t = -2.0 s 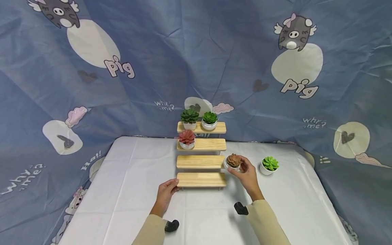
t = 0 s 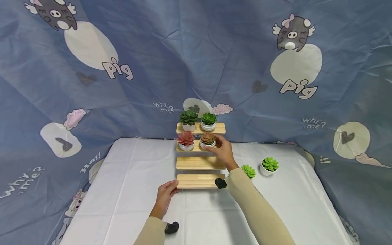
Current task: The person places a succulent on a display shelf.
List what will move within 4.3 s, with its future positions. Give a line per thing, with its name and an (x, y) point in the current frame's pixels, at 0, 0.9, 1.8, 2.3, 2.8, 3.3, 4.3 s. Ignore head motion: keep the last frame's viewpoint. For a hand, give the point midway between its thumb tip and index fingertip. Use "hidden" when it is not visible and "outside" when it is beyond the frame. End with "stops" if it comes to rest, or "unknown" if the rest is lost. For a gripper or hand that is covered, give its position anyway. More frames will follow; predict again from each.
right hand: (203, 140) (218, 145) (243, 159) (244, 168) (243, 173) (242, 175) (238, 167)

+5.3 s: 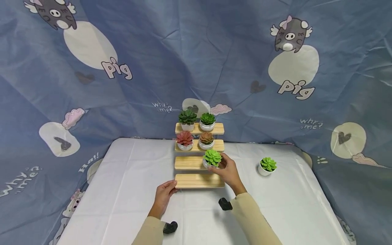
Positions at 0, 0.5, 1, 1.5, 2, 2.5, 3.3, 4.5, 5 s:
light green succulent in ribbed white pot: (212, 160) (198, 161) (189, 161) (184, 161) stops
right hand: (207, 160) (193, 160) (185, 161) (182, 161) (193, 163) (214, 162) (251, 177) (262, 168) (259, 167)

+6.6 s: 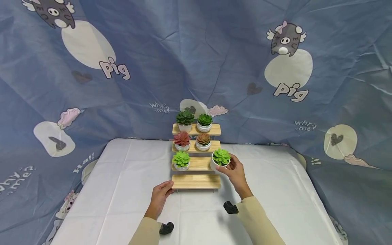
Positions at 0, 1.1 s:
green succulent in smooth white pot: (220, 160) (204, 160)
right hand: (217, 160) (201, 160)

